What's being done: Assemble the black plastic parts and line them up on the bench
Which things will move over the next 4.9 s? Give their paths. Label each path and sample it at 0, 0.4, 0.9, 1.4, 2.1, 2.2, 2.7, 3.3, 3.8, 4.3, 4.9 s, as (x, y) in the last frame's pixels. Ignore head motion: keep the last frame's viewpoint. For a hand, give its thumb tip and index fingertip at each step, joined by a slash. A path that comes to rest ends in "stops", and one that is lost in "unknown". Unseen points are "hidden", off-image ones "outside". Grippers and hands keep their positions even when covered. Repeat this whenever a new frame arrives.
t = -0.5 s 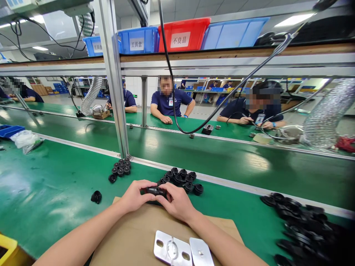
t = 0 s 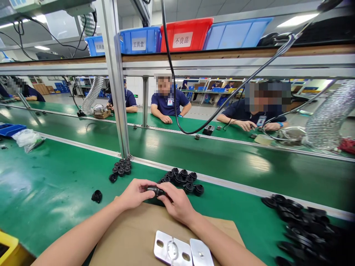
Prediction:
black plastic cap assembly: (155, 191) (155, 190) (158, 189) (158, 192) (159, 190) (159, 190) (158, 192) (161, 192) (159, 178) stops
black plastic cap: (113, 177) (113, 177) (113, 177) (113, 177) (113, 177) (113, 177) (113, 177) (113, 177) (132, 187) (153, 197) (161, 196)
left hand: (156, 193)/(159, 187) (156, 196)/(158, 186) (156, 194)/(156, 184) (158, 193)/(158, 187) (158, 198)/(156, 190) (158, 198)/(156, 190) (158, 199)/(154, 191) (154, 199)/(151, 200) (109, 178)/(107, 176) (148, 202)/(152, 191) (151, 199)/(162, 188)
right hand: (162, 195)/(156, 187) (161, 195)/(157, 187) (161, 195)/(158, 184) (165, 193)/(157, 188) (161, 194)/(161, 188) (161, 193)/(161, 186) (165, 191)/(163, 197) (161, 198)/(164, 196) (161, 190)/(162, 183) (155, 206)/(153, 191) (157, 200)/(155, 191)

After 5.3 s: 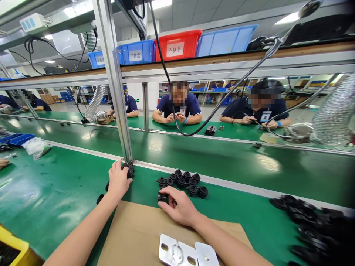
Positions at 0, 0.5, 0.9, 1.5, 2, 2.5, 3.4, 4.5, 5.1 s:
black plastic cap: (163, 197) (165, 190) (164, 190) (164, 191) (163, 192) (162, 193) (159, 192) (163, 194) (163, 193)
small round black insert: hidden (138, 179) (142, 182) (156, 191) (156, 192) (156, 192) (155, 192) (159, 195) (159, 193)
left hand: (129, 178)/(129, 171) (140, 184)/(138, 177) (144, 185)/(142, 180) (159, 197)/(161, 186) (159, 198)/(162, 186) (159, 197)/(163, 186) (159, 197)/(163, 187) (159, 199)/(164, 187) (157, 199)/(161, 184)
right hand: (161, 203)/(159, 195) (165, 195)/(162, 185) (164, 194)/(163, 186) (165, 196)/(163, 187) (164, 197)/(161, 189) (165, 197)/(160, 190) (166, 197)/(159, 190) (166, 198)/(167, 199) (166, 196)/(167, 198)

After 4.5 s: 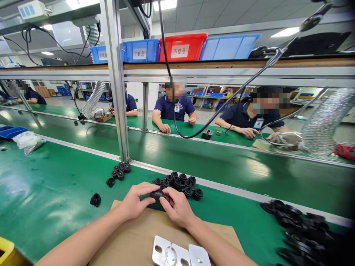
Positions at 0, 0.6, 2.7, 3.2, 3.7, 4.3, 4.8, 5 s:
black plastic cap: (110, 182) (110, 182) hidden (125, 182) (155, 199) (165, 187) (165, 187) (162, 189)
small round black insert: hidden hidden hidden hidden hidden (131, 170) (142, 184) (152, 189)
left hand: (155, 200)/(160, 188) (153, 199)/(158, 185) (118, 183)/(113, 177) (131, 190)/(128, 179) (151, 197)/(156, 195) (129, 177)/(129, 170) (144, 187)/(144, 183) (154, 196)/(153, 188)

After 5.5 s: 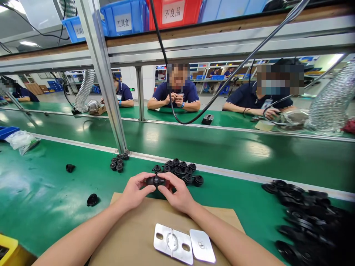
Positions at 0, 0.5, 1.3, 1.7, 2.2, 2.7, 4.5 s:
left hand: (154, 186)/(156, 176) (154, 187)/(157, 177) (154, 188)/(157, 178) (154, 189)/(157, 179) (154, 188)/(157, 178) (152, 183)/(155, 174) (81, 166)/(79, 163)

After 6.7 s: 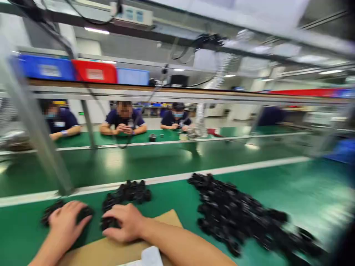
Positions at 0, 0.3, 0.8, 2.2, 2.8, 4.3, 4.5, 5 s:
black plastic cap: (109, 223) (102, 210) (100, 211) (98, 214) (97, 214) (101, 215) (101, 219) (95, 212)
small round black insert: hidden (89, 214) (95, 215) (95, 217) (94, 216) (97, 217) (98, 222) hidden
right hand: (99, 240)/(101, 221) (107, 215)/(104, 206) (107, 216)/(102, 207) (106, 219)/(101, 210) (107, 220)/(102, 209) (107, 219)/(107, 213) (105, 225)/(105, 217) (104, 224)/(101, 211)

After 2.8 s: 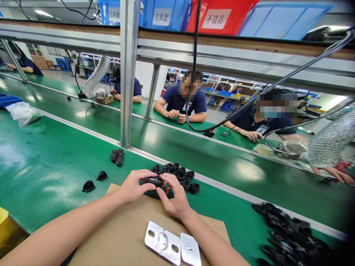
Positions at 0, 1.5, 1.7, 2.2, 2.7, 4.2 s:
black plastic cap: (159, 182) (160, 183) (159, 186) (150, 175) stops
black plastic cap: (101, 175) (101, 175) (101, 175) (101, 175) (102, 174) (159, 182)
left hand: (155, 186)/(159, 178) (155, 189)/(160, 175) (152, 191)/(160, 176) (146, 181)/(149, 169) (96, 186)/(103, 175) (119, 168)/(123, 163)
right hand: (160, 189)/(160, 179) (160, 189)/(161, 183) (158, 192)/(159, 186) (155, 189)/(154, 178) (155, 189)/(152, 184) (158, 186)/(157, 178)

